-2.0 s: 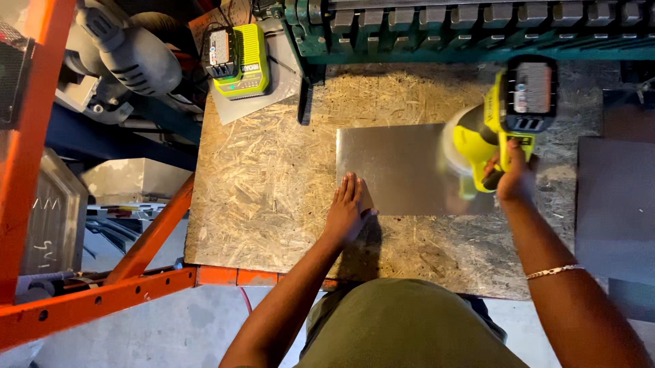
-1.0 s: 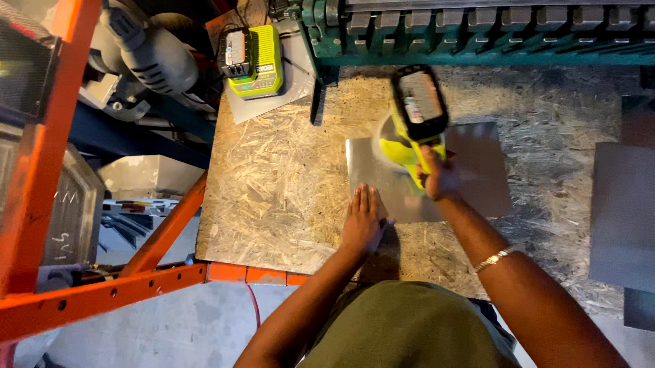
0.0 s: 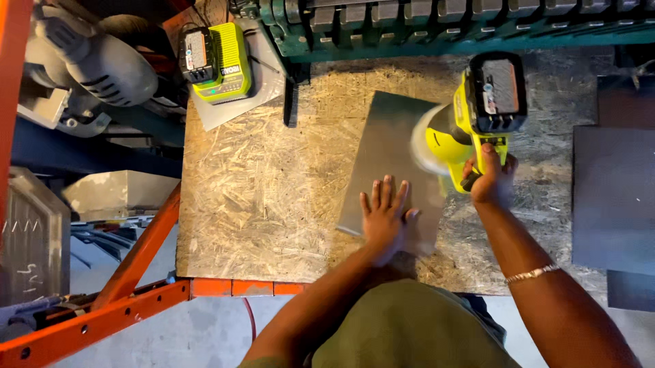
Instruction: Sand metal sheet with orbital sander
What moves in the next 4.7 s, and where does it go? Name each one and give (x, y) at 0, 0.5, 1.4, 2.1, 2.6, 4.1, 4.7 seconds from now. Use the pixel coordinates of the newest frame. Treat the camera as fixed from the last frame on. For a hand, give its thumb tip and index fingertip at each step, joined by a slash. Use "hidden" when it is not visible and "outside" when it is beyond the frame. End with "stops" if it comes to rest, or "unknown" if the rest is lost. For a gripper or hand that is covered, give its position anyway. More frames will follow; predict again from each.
yellow-green cordless orbital sander: (471, 125) (453, 112) (459, 133) (450, 229) (445, 192) (440, 234) (447, 156)
left hand: (417, 213)/(409, 183) (384, 222)/(378, 191) (394, 233)/(379, 192) (379, 234)/(378, 196) (379, 237)/(374, 197) (367, 233)/(361, 199) (362, 240)/(364, 204)
right hand: (488, 144)/(486, 154) (457, 128)/(463, 141) (470, 157)/(470, 166) (468, 269)/(467, 275) (455, 230)/(442, 247) (458, 267)/(462, 273) (460, 180)/(457, 192)

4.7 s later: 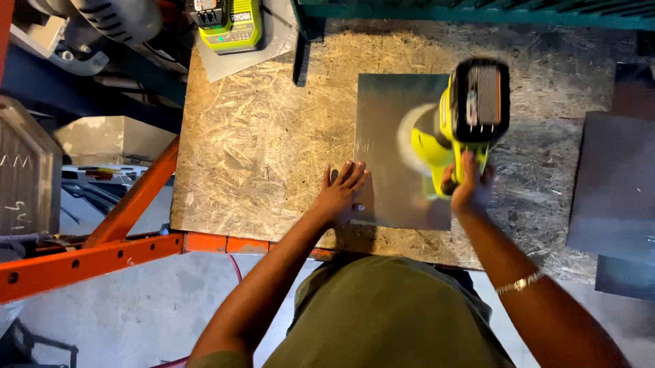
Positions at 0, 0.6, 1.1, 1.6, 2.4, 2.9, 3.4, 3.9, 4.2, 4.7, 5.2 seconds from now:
yellow-green cordless orbital sander: (457, 128) (393, 78) (413, 84) (479, 87) (380, 93) (472, 86) (432, 92) (390, 110) (438, 101) (464, 110) (385, 119)
rectangular metal sheet: (403, 150) (404, 153) (407, 157) (410, 161) (410, 161) (411, 161) (412, 161) (411, 163) (414, 159) (418, 156) (417, 155)
right hand: (468, 153)/(462, 166) (400, 95)/(408, 107) (424, 101)/(435, 111) (487, 101)/(487, 117) (386, 112)/(389, 132) (473, 105)/(477, 119) (437, 110)/(445, 123) (394, 132)/(396, 154) (449, 125)/(455, 136) (469, 131)/(464, 142) (394, 138)/(396, 165)

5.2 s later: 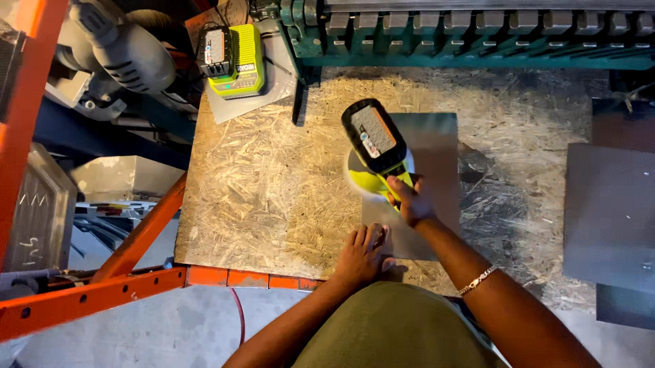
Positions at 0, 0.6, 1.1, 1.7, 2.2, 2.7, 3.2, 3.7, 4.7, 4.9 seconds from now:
yellow-green cordless orbital sander: (378, 153) (456, 149) (449, 159) (391, 167) (468, 144) (452, 168) (384, 171) (456, 174) (428, 184) (418, 180)
rectangular metal sheet: (410, 185) (411, 184) (413, 183) (413, 179) (416, 174) (416, 173) (416, 169) (415, 171) (412, 167) (410, 167)
left hand: (396, 261)/(386, 234) (398, 260)/(387, 227) (404, 260)/(387, 226) (392, 251)/(387, 233) (402, 262)/(388, 224) (402, 262)/(387, 227) (392, 263)/(384, 242) (394, 263)/(379, 245) (379, 263)/(377, 250) (384, 259)/(381, 235)
right hand: (386, 170)/(390, 196) (466, 170)/(468, 181) (457, 182)/(458, 192) (400, 190)/(404, 210) (481, 163)/(477, 175) (469, 195)/(468, 203) (400, 196)/(402, 216) (471, 203)/(480, 210) (438, 216)/(440, 223) (432, 210)/(437, 214)

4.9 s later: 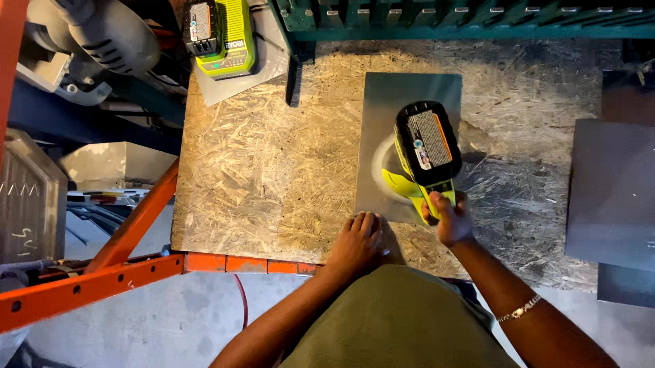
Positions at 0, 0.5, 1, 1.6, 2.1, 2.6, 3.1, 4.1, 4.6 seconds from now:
yellow-green cordless orbital sander: (418, 162) (383, 149) (407, 152) (463, 184) (428, 145) (395, 127) (394, 166) (426, 185) (443, 187)
left hand: (383, 243)/(380, 220) (387, 247)/(379, 222) (389, 248)/(379, 218) (388, 251)/(375, 218) (392, 213)/(381, 208) (403, 169)/(393, 164) (387, 212)/(384, 213) (397, 225)/(391, 231) (410, 222)/(418, 217)
right hand: (432, 193)/(437, 197) (399, 175)/(401, 181) (428, 178)/(437, 181) (481, 219)/(477, 227) (436, 175)/(439, 182) (408, 168)/(416, 154) (434, 140)/(426, 100) (430, 141)/(429, 101) (430, 143)/(431, 96)

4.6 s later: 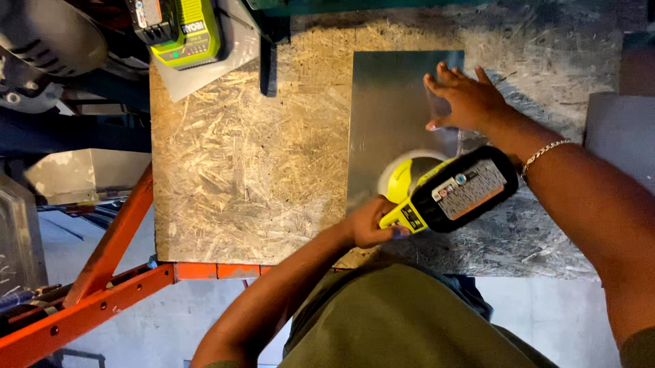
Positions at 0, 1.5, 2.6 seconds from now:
yellow-green cordless orbital sander: (442, 191) (369, 162) (407, 185)
left hand: (406, 233)/(415, 223) (349, 208)/(339, 220) (374, 220)/(377, 223)

